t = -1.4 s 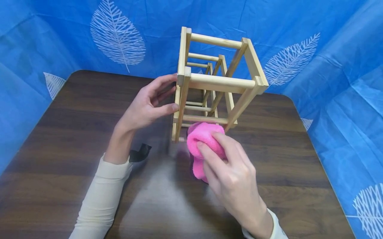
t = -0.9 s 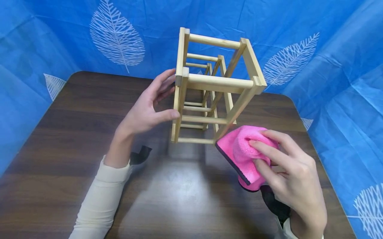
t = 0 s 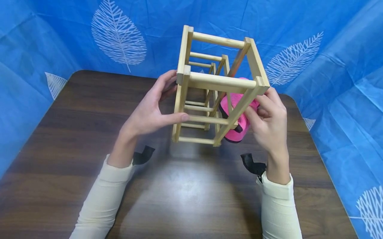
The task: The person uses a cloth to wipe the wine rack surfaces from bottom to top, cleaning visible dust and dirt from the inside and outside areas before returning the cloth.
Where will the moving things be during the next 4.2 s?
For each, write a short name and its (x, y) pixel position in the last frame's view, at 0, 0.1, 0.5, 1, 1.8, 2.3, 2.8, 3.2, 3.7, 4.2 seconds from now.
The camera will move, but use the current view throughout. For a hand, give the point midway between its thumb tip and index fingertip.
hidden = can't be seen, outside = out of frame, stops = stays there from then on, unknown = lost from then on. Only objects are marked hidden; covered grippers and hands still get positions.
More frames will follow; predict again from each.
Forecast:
wooden wine rack: (211, 89) (212, 89) (211, 89) (206, 89) (180, 81) stops
pink cloth: (238, 108) (237, 107) (233, 106) (232, 129) (193, 129) (198, 132) (223, 125) (243, 121) (251, 119) (250, 120)
left hand: (186, 91) (185, 91) (185, 90) (179, 87) (142, 65) (152, 76) (146, 71) (139, 66) (155, 91) (154, 97)
right hand: (244, 98) (243, 96) (241, 96) (237, 126) (187, 135) (196, 137) (226, 124) (252, 116) (262, 111) (260, 112)

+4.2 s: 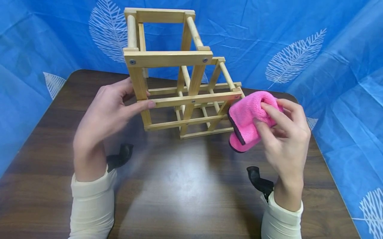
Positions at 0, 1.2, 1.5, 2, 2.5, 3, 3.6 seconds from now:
pink cloth: (251, 119) (245, 112) (236, 104) (230, 110) (227, 122) (226, 143) (214, 156)
left hand: (153, 97) (142, 73) stops
right hand: (261, 112) (246, 102) (227, 103) (213, 112) (209, 122) (221, 145) (212, 157)

